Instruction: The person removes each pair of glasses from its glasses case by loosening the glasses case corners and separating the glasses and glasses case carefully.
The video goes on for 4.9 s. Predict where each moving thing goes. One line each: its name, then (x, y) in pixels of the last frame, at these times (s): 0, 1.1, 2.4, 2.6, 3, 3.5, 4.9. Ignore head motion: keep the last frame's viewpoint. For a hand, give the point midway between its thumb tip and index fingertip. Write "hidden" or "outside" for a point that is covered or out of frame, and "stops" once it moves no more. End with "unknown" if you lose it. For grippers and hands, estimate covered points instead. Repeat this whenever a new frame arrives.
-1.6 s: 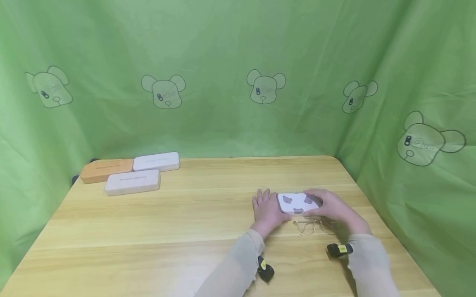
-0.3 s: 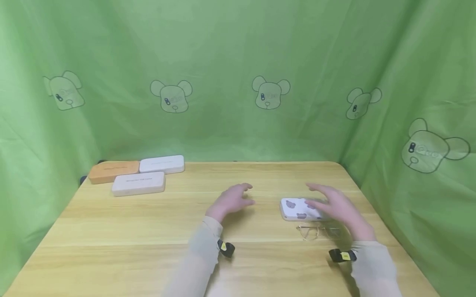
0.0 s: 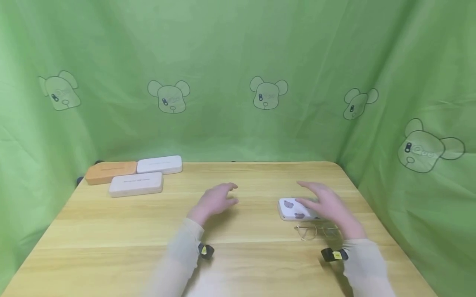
left hand: (250, 192) (180, 182) (140, 180) (138, 181) stops
right hand: (308, 189) (253, 182) (183, 184) (176, 183) (170, 182) stops

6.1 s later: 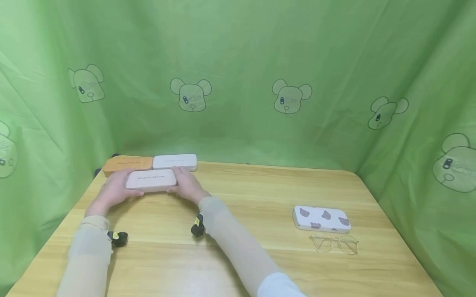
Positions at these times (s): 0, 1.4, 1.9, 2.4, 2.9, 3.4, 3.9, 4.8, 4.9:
beige glasses case: (151, 180) (179, 175) (191, 178) (203, 182) (214, 187) (228, 190) (241, 194) (262, 205) (264, 206)
left hand: (153, 180) (180, 175) (190, 177) (202, 180) (212, 185) (225, 189) (238, 192) (259, 203) (261, 204)
right hand: (182, 178) (208, 174) (221, 178) (232, 182) (243, 187) (257, 190) (270, 195) (290, 206) (291, 207)

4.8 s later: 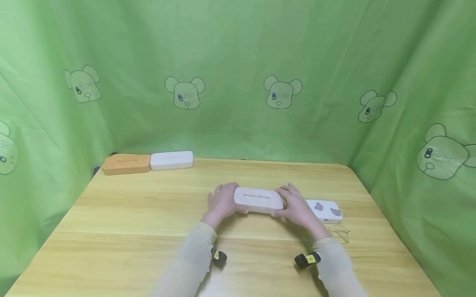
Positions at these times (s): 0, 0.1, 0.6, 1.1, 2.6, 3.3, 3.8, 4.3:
beige glasses case: (258, 200) (260, 201) (265, 203) (269, 205) stops
left hand: (255, 199) (257, 200) (260, 201) (264, 203) stops
right hand: (285, 201) (286, 202) (291, 204) (295, 206) (287, 206) (287, 205) stops

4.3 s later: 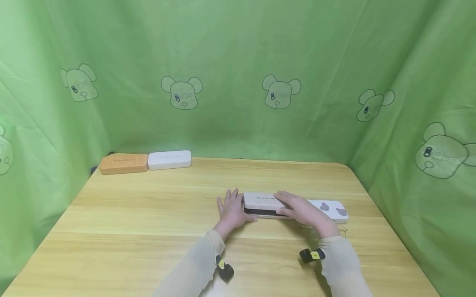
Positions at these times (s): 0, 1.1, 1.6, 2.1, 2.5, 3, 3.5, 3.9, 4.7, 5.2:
right hand: (287, 200) (287, 188) (289, 185) (291, 181) (287, 188) (281, 197) (280, 199) (280, 201) (282, 200) (284, 198)

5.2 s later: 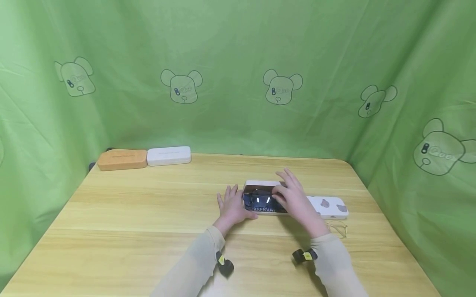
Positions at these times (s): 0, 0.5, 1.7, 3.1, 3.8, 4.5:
black-framed glasses: (271, 197) (273, 197) (277, 213) (279, 223) stops
right hand: (284, 195) (287, 194) (290, 208) (290, 217) (291, 218) (295, 210)

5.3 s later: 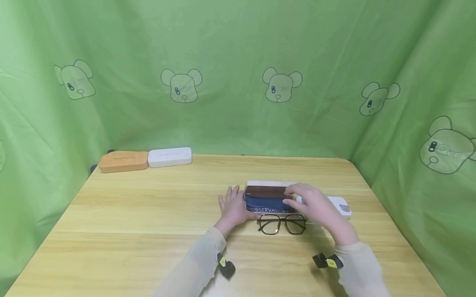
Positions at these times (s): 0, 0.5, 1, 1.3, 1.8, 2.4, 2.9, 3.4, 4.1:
right hand: (295, 196) (289, 182) (285, 176) (284, 178) (284, 180) (284, 187) (284, 189) (284, 194) (283, 200)

